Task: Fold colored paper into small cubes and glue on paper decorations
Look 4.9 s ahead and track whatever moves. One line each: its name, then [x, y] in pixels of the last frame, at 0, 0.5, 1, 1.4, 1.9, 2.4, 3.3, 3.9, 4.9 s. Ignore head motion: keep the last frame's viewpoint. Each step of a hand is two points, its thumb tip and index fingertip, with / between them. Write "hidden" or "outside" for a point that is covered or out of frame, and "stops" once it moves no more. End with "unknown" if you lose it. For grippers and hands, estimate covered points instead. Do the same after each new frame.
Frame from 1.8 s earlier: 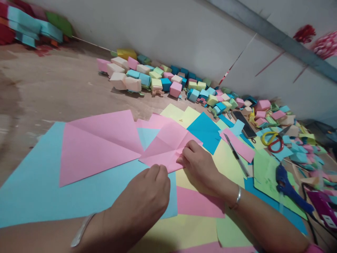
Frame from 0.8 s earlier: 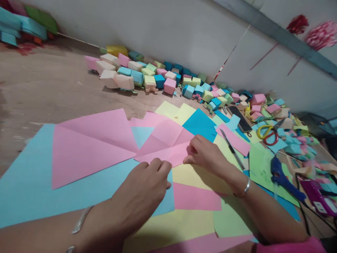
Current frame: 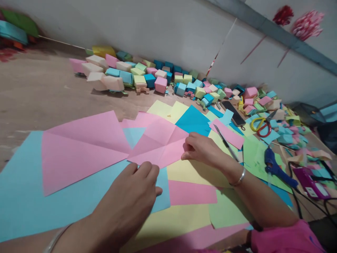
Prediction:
small pink square of paper: [160, 145] [161, 140] [167, 139] [167, 144] [168, 141] [167, 140] [167, 139] stops
left hand: [157, 187]/[151, 188] [165, 182]/[171, 164] [158, 169]/[157, 155] [158, 181]/[158, 163] [161, 184]/[160, 159] [164, 183]/[158, 165] [163, 183]/[163, 159] [166, 180]/[168, 162] [180, 181]/[177, 163]
right hand: [183, 157]/[190, 153] [190, 137]/[188, 138] [187, 148]/[185, 153] [181, 162]/[181, 166] [173, 147]/[183, 152] [172, 147]/[182, 151] [173, 147]/[181, 149] [173, 147]/[181, 149] [189, 149]/[192, 145]

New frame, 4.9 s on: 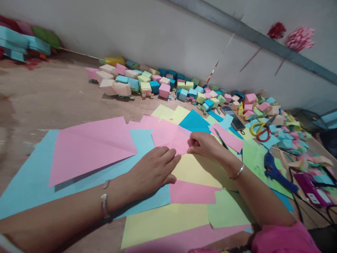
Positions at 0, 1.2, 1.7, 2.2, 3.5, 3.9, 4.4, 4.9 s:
small pink square of paper: [171, 138] [173, 141] [172, 146] [171, 145] [173, 144] stops
left hand: [180, 180]/[178, 163] [163, 160]/[170, 155] [157, 172]/[158, 178] [156, 174]/[162, 179] [164, 171]/[165, 172] [166, 172]/[167, 170] [166, 172]/[168, 168] [169, 176]/[168, 171]
right hand: [189, 150]/[193, 146] [192, 143]/[181, 143] [184, 158]/[184, 163] [182, 158]/[186, 161] [182, 151]/[187, 157] [181, 152]/[188, 153] [184, 157]/[193, 151] [188, 156]/[195, 154]

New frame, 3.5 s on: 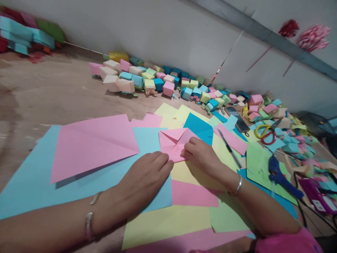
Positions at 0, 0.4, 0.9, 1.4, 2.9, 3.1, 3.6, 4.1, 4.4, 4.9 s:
left hand: [166, 171]/[167, 173] [169, 172]/[170, 170] [168, 172]/[170, 168] [171, 177]/[170, 171] [163, 162]/[166, 157] [165, 169]/[166, 164] [164, 172]/[168, 163] [160, 155]/[160, 151] [160, 153]/[159, 158] [162, 163]/[160, 168]
right hand: [185, 151]/[190, 158] [184, 152]/[191, 153] [187, 157]/[196, 152] [191, 157]/[199, 155] [187, 150]/[187, 152] [185, 152]/[188, 154] [180, 149]/[189, 153] [191, 150]/[191, 156] [193, 145]/[188, 149] [184, 159]/[184, 166]

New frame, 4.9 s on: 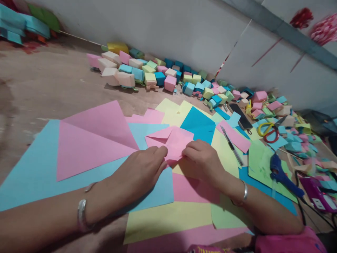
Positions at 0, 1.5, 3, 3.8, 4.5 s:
left hand: [163, 160]/[161, 165] [167, 163]/[165, 165] [168, 164]/[170, 164] [159, 159]/[164, 161] [167, 158]/[160, 152]
right hand: [185, 156]/[185, 163] [185, 159]/[190, 159] [185, 183]/[174, 168] [206, 145]/[194, 132] [192, 149]/[188, 146]

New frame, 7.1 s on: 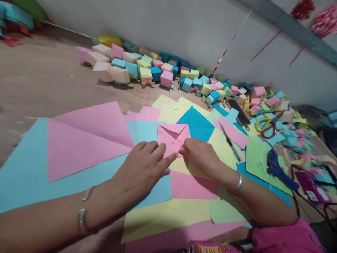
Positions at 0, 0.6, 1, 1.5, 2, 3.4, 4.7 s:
left hand: [165, 169]/[175, 157] [165, 169]/[176, 156] [165, 169]/[177, 156] [165, 167]/[173, 156] [166, 167]/[172, 157] [165, 169]/[178, 157] [164, 169]/[159, 168]
right hand: [184, 149]/[188, 153] [200, 144]/[197, 146] [203, 177]/[190, 159] [199, 175]/[186, 154] [195, 177]/[181, 157] [200, 173]/[190, 160] [191, 171]/[180, 156]

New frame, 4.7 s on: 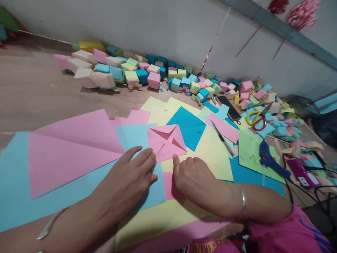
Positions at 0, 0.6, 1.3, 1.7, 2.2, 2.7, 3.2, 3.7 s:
left hand: [156, 172]/[152, 171] [158, 166]/[154, 166] [147, 152]/[149, 162] [159, 152]/[159, 145] [154, 147]/[156, 146] [154, 144]/[153, 145] [156, 147]/[159, 134] [154, 151]/[163, 130]
right hand: [184, 171]/[173, 157] [185, 159]/[180, 162] [173, 153]/[175, 160] [172, 151]/[174, 156] [173, 145]/[174, 150] [172, 143]/[174, 147] [170, 143]/[174, 136] [167, 146]/[173, 128]

